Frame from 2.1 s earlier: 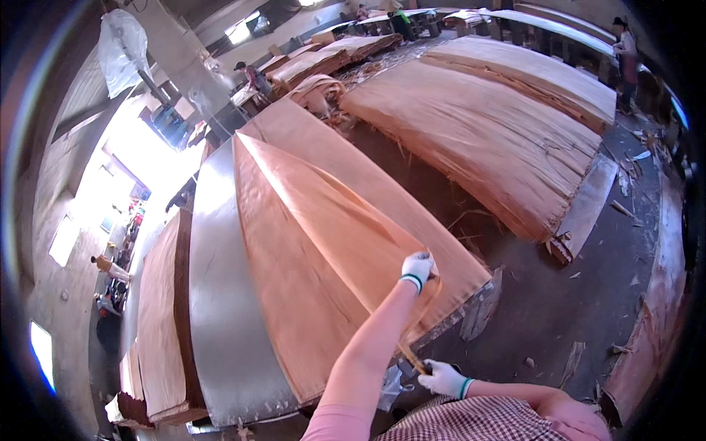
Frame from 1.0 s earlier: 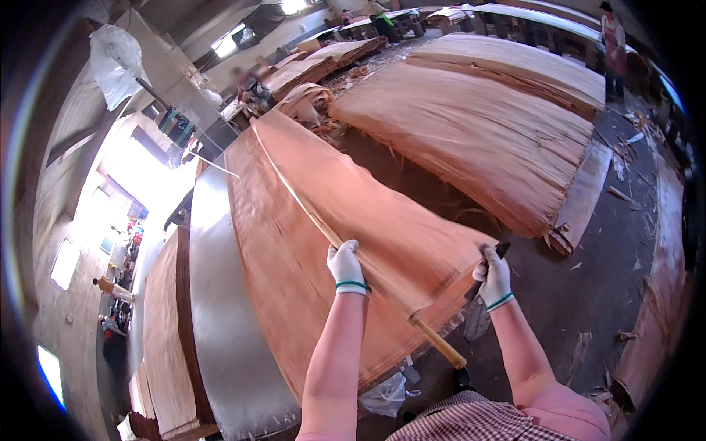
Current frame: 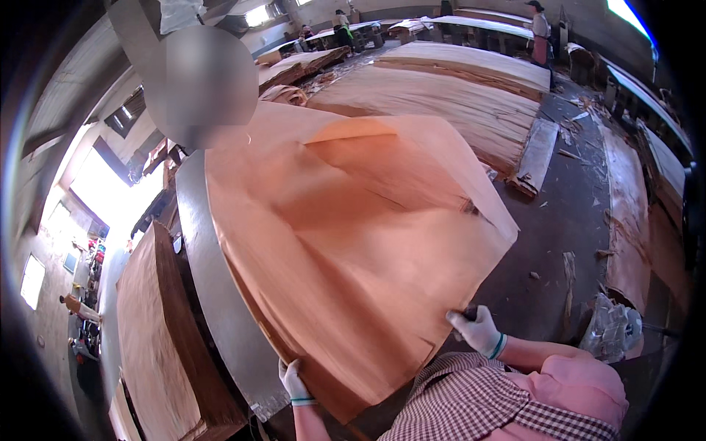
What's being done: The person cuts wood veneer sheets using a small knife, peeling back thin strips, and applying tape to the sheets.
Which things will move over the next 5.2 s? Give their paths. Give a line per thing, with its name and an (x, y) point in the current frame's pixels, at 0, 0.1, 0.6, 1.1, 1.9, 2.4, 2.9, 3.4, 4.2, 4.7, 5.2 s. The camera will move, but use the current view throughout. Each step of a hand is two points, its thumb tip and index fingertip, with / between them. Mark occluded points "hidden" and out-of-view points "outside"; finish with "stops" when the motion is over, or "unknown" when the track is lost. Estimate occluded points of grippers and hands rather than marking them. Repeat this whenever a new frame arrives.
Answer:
large split veneer sheet: (336, 237) (329, 238) (298, 223) (274, 259) (250, 278) (235, 278) (253, 273) (256, 288) (275, 286) (279, 288) (281, 290)
long bamboo stick: (252, 309) (243, 308) (226, 314) (292, 395) (216, 313) (217, 297) (249, 245) (271, 244) (318, 238) (319, 234) (319, 247)
small black knife: (467, 316) (452, 327) (377, 309) (326, 315) (306, 338) (293, 353) (334, 329) (344, 334) (398, 314) (402, 309) (416, 357)
left hand: (296, 362)/(290, 349) (291, 363)/(285, 350) (251, 337)/(245, 326) (245, 342)/(229, 335) (223, 398)/(230, 394) (257, 394)/(265, 389) (210, 397)/(213, 394) (207, 408)/(199, 408) (310, 389)/(298, 364) (322, 397)/(314, 370) (273, 377)/(281, 375)
right hand: (448, 315)/(450, 325) (431, 330)/(439, 341) (365, 312)/(370, 321) (319, 325)/(332, 316) (278, 387)/(270, 365) (288, 363)/(291, 361) (329, 333)/(335, 327) (339, 337)/(345, 330) (388, 323)/(404, 308) (391, 319)/(403, 310) (401, 353)/(412, 350)

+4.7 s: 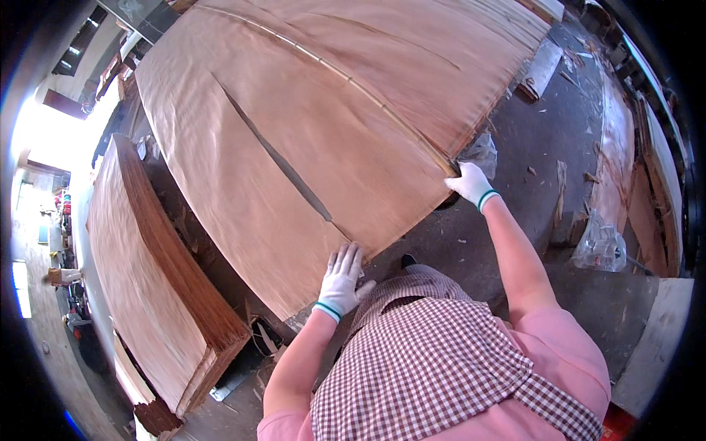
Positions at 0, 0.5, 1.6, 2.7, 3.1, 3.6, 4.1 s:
long bamboo stick: (351, 80) (363, 91) (388, 38) stops
small black knife: (456, 170) (482, 224) (374, 270) (342, 309) (376, 329) (403, 440) outside
narrow veneer patch piece: hidden hidden (460, 434) (460, 434) (460, 434) outside outside
white tape strip: hidden hidden (367, 241) (323, 301) (344, 310) hidden hidden
left hand: (372, 284)/(360, 249) (312, 269)/(319, 264) (338, 257)/(347, 241) (303, 288)/(311, 271) (309, 302)/(318, 286) (364, 379)/(377, 377) (374, 413)/(382, 411)
right hand: (446, 180)/(453, 172) (469, 219)/(474, 216) (365, 263)/(357, 257) (326, 312)/(326, 311) (369, 323)/(366, 322) (408, 436)/(403, 438) outside

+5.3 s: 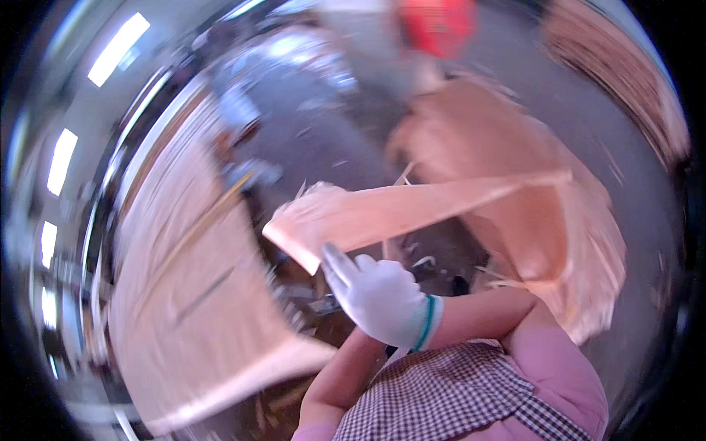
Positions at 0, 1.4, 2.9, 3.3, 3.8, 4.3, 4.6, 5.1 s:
small black knife: hidden (207, 318) (175, 310) (221, 314) (227, 312) (224, 286) (232, 282) (215, 292)
narrow veneer patch piece: (381, 212) (192, 376) (182, 300) (220, 305) (227, 306) (219, 310) (220, 309) (238, 304)
left hand: (383, 264)/(390, 249) (157, 421)/(158, 415) (125, 347)/(125, 343) (173, 359)/(175, 357) (178, 359)/(177, 361) (151, 342)/(149, 341) (157, 351)/(154, 351) (179, 360)/(169, 356)
right hand: (347, 287)/(329, 259) (207, 321)/(207, 318) (175, 308)/(170, 307) (222, 317)/(222, 313) (227, 315)/(228, 313) (221, 296)/(231, 290) (229, 292)/(239, 288) (213, 297)/(220, 294)

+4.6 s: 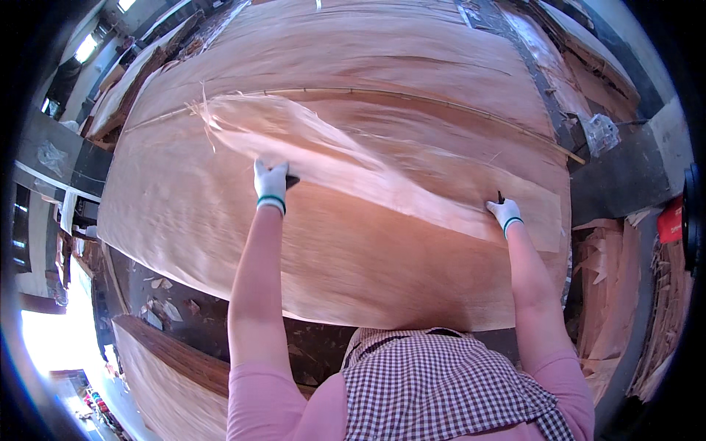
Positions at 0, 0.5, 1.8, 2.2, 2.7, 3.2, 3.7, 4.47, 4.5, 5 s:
small black knife: (500, 200) (484, 191) (542, 262) (492, 246) (299, 165) (433, 227) (528, 244) (397, 151) (380, 152) (334, 163)
narrow veneer patch piece: (375, 176) (389, 188) (416, 190) (393, 196) stops
left hand: (285, 163)/(266, 155) (301, 203)/(288, 183) (341, 209)/(324, 191) (307, 197)/(300, 182) (305, 192)/(292, 180) (313, 189)/(299, 172) (389, 214)/(380, 192) (354, 192)/(338, 174) (357, 193)/(341, 174) (358, 193)/(346, 175)
right hand: (487, 203)/(495, 209) (480, 195)/(483, 197) (543, 249)/(538, 251) (486, 248)/(492, 246) (304, 171)/(313, 172) (441, 238)/(449, 238) (535, 252)/(534, 249) (408, 156)/(408, 151) (389, 156)/(390, 151) (343, 164)/(346, 162)

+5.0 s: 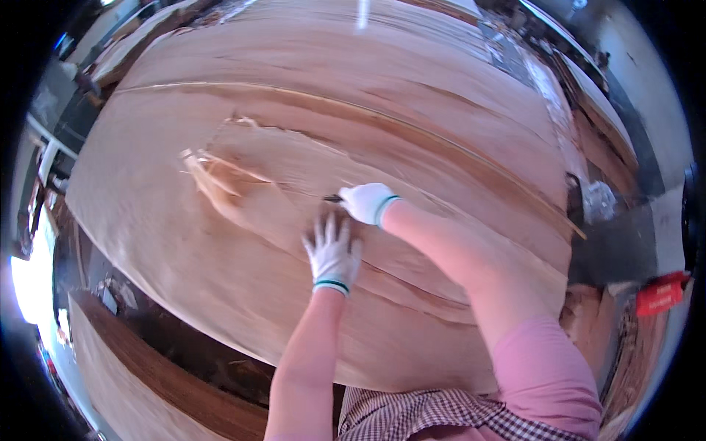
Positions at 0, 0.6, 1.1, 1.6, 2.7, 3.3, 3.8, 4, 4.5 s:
small black knife: (333, 198) (497, 252) (554, 284) (519, 271) (517, 266) (530, 273) (547, 336) (548, 347) (497, 358)
narrow veneer patch piece: (375, 232) (375, 232) (375, 232) (389, 245) (426, 246) stops
white tape strip: hidden hidden hidden hidden hidden hidden (538, 343) (541, 346) (538, 392)
frayed veneer offcut strip: hidden hidden hidden hidden (219, 281) (207, 233) stops
left hand: (357, 240)/(346, 217) (466, 263)/(467, 237) (463, 263)/(462, 238) (449, 219)/(453, 208) (372, 304)/(394, 273) (214, 321)/(215, 307) (419, 333)/(427, 322) (441, 332)/(449, 323) (469, 349)/(475, 341)
right hand: (344, 202)/(347, 199) (508, 262)/(506, 262) (556, 276)/(549, 284) (521, 264)/(513, 275) (520, 254)/(511, 264) (525, 277)/(519, 273) (539, 346)/(537, 345) (545, 353)/(545, 350) (486, 366)/(475, 365)

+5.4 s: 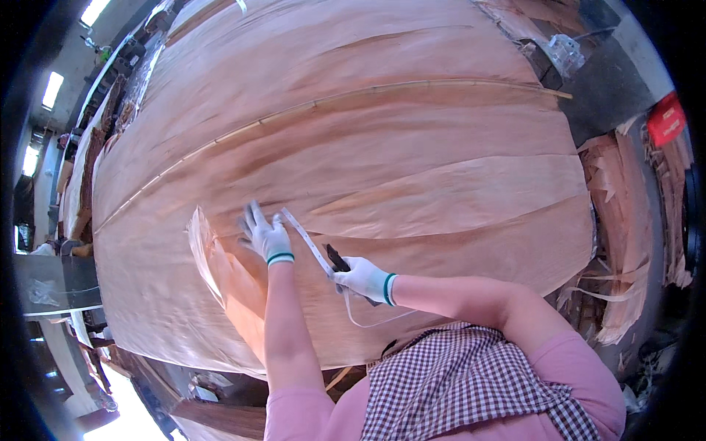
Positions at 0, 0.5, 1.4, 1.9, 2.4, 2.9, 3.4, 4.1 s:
small black knife: (340, 263) (402, 247) (484, 165) (589, 245) (638, 244) (634, 178) (607, 146) (525, 108)
white tape strip: (336, 281) (395, 277) (469, 269) (542, 272) (630, 255) (629, 190) (600, 153) hidden
left hand: (276, 215)/(257, 202) (308, 227)/(301, 217) (471, 178)/(477, 156) (470, 177)/(466, 161) (558, 202)/(553, 177) (562, 213)/(558, 189) (606, 172)/(598, 165) (550, 126)/(536, 113)
right hand: (327, 274)/(332, 279) (392, 257)/(394, 260) (476, 167)/(472, 174) (589, 233)/(581, 240) (636, 244)/(634, 246) (631, 187)/(629, 183) (607, 154)/(607, 154) (533, 113)/(526, 113)

